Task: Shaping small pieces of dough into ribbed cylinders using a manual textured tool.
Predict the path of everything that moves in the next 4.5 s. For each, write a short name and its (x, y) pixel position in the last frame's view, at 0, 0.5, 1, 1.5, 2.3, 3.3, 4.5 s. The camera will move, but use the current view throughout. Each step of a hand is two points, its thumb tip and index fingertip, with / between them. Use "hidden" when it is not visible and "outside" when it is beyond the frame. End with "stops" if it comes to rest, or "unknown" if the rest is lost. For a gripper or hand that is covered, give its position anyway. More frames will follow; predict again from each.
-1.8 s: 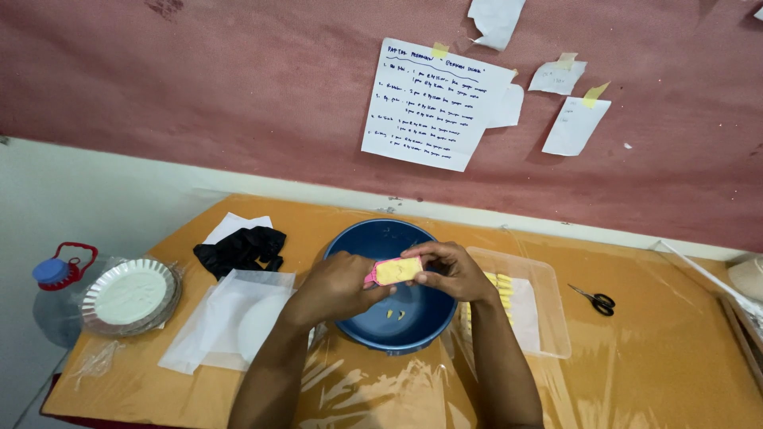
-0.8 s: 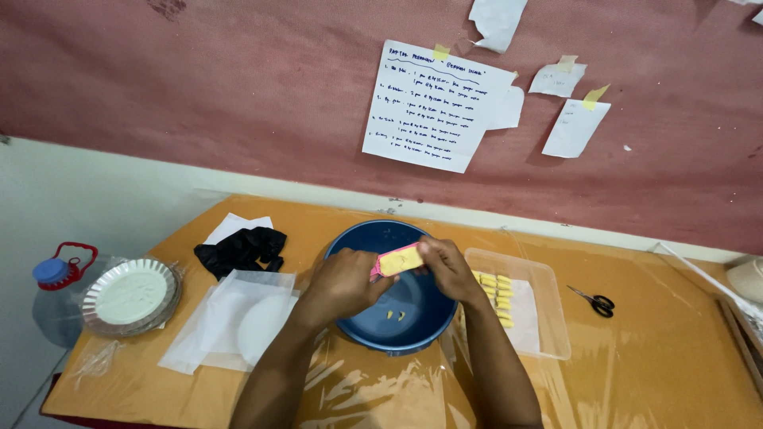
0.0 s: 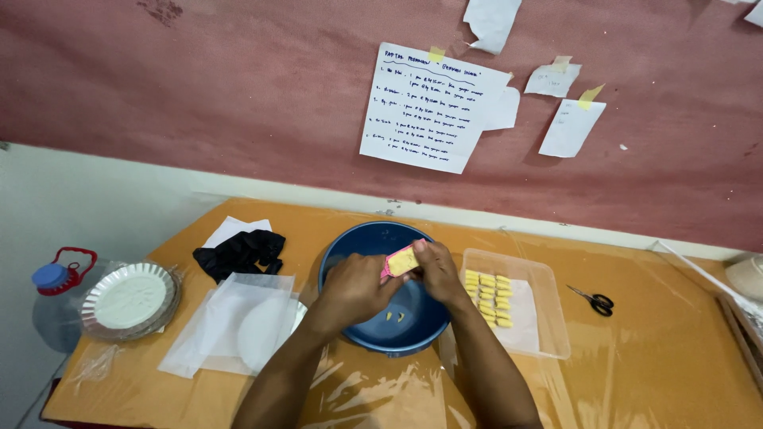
pink ribbed paddle tool: (393, 266) (393, 265) (394, 263) (397, 262) (389, 225) (405, 249) (403, 257)
small yellow dough piece: (403, 261) (402, 260) (406, 257) (409, 256) (387, 217) (401, 238) (400, 250)
left hand: (405, 271)/(382, 286) (404, 274)/(380, 288) (406, 275)/(384, 286) (405, 276)/(389, 285) (406, 240)/(407, 240) (418, 256)/(409, 231) (412, 252)/(406, 242)
right hand: (418, 239)/(409, 269) (413, 242)/(406, 268) (417, 244)/(409, 271) (425, 243)/(410, 269) (396, 253)/(394, 256) (409, 274)/(405, 279) (405, 281)/(402, 287)

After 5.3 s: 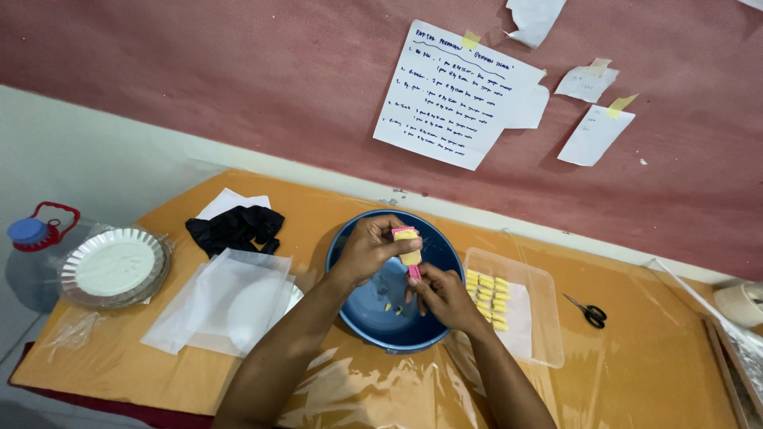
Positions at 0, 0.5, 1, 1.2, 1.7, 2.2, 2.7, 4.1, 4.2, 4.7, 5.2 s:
pink ribbed paddle tool: (410, 255) (412, 254) (413, 253) (412, 253) (412, 252) (427, 242) (421, 278) (410, 263) (400, 252) (371, 238) (375, 252)
small yellow dough piece: (408, 247) (409, 246) (411, 242) (408, 244) (407, 242) (425, 228) (431, 275) (421, 259) (411, 248) (380, 233) (385, 249)
left hand: (422, 245)/(414, 239) (420, 241)/(413, 228) (416, 239)/(409, 226) (415, 235)/(407, 229) (410, 230)/(405, 227) (428, 252)/(427, 241) (424, 285)/(423, 282) (409, 273)/(410, 269) (399, 263)/(399, 259) (372, 248)/(367, 243) (373, 260)/(379, 249)
right hand: (410, 281)/(407, 286) (414, 277)/(409, 282) (416, 275)/(409, 280) (413, 277)/(408, 283) (414, 277)/(409, 283) (424, 268)/(419, 274) (454, 266)/(442, 268) (504, 247)/(492, 270) (522, 238)/(512, 258) (456, 268)/(463, 265) (412, 295)/(405, 289)

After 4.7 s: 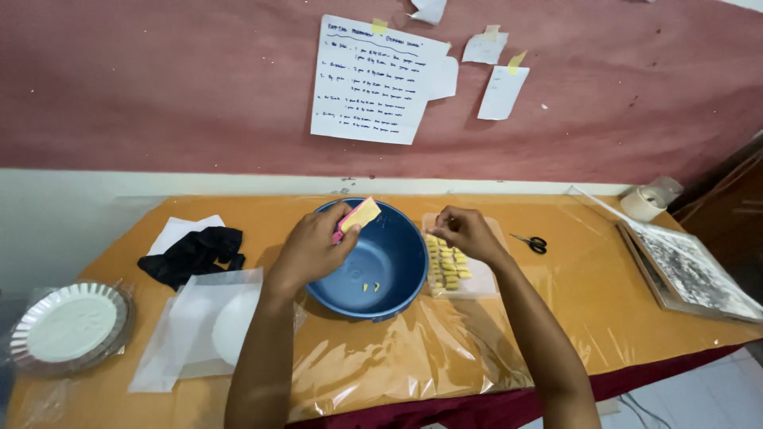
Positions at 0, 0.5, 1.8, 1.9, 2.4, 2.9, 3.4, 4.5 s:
pink ribbed paddle tool: (353, 222) (358, 233) (384, 213) (384, 212) (388, 212) (391, 216) (396, 210) (392, 224)
small yellow dough piece: (360, 216) (368, 229) (398, 212) (397, 213) (401, 211) (402, 212) (409, 209) (406, 223)
left hand: (355, 231)/(350, 227) (359, 241)/(362, 230) (395, 221)/(388, 203) (388, 215)/(384, 204) (395, 222)/(387, 209) (398, 226)/(391, 210) (389, 223)/(398, 219) (376, 226)/(386, 235)
right hand: (431, 235)/(437, 231) (398, 268)/(390, 264) (410, 206)/(412, 195) (409, 206)/(410, 196) (414, 205)/(415, 194) (415, 204)/(417, 193) (425, 198)/(424, 189) (425, 225)/(416, 198)

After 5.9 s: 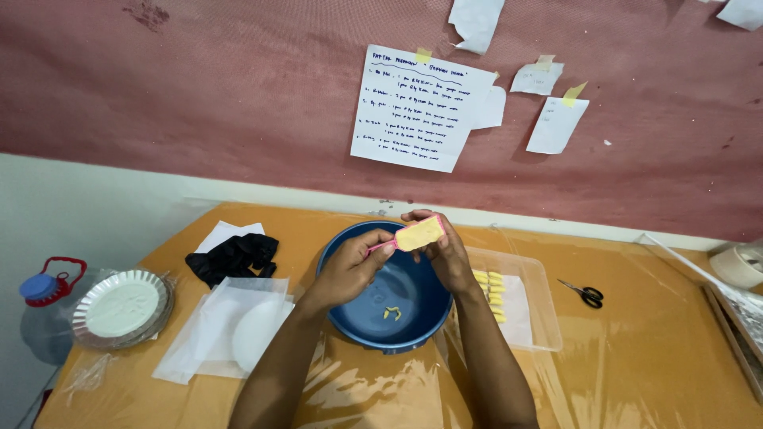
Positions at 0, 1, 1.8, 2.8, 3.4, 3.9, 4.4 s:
right hand: (446, 236)/(416, 212) (453, 222)/(420, 200) (447, 216)/(409, 206) (449, 218)/(406, 206) (442, 221)/(402, 209) (439, 223)/(402, 209) (434, 225)/(402, 210)

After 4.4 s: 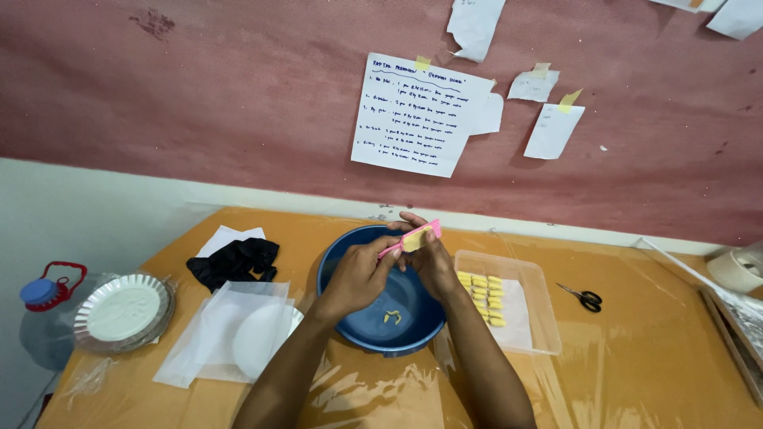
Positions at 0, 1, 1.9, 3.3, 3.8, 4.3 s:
pink ribbed paddle tool: (410, 237) (412, 236) (410, 231) (408, 225) (403, 221) (399, 218)
small yellow dough piece: (414, 240) (412, 238) (408, 232) (407, 229) (410, 231) (523, 252)
left hand: (400, 248)/(410, 245) (397, 256)/(410, 245) (394, 253)/(404, 238) (390, 248)/(401, 233) (386, 248)/(393, 226) (380, 245)/(391, 224)
right hand: (433, 229)/(402, 214) (426, 229)/(395, 215) (418, 234)/(387, 221) (409, 234)/(413, 229) (406, 238)/(414, 228) (517, 259)/(527, 241)

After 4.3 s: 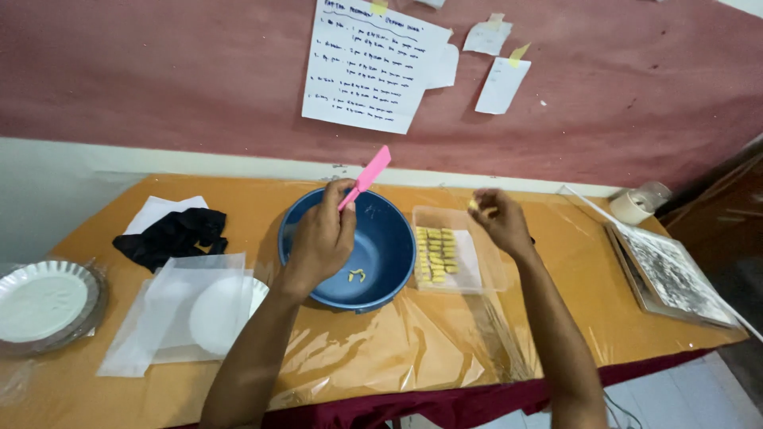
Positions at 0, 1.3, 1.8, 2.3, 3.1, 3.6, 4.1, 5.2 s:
pink ribbed paddle tool: (365, 178) (352, 171) (336, 164) (353, 179) (316, 162) (300, 158) (323, 160) (358, 189)
small yellow dough piece: (473, 205) (454, 261) hidden hidden hidden hidden hidden hidden
large yellow dough lump: hidden hidden hidden hidden hidden (342, 209) (353, 208) (356, 272)
left hand: (347, 207)/(357, 185) (337, 198)/(345, 181) (331, 184)/(347, 197) (346, 203)/(348, 214) (322, 185)/(321, 185) (348, 202)/(317, 190) (358, 214)/(325, 199) (354, 210)/(343, 226)
right hand: (469, 212)/(477, 195) (458, 272)/(456, 266) (357, 253)/(357, 244) (366, 264)/(363, 251) (305, 257)/(311, 240) (350, 225)/(344, 204) (360, 215)/(358, 201) (392, 191)/(397, 177)

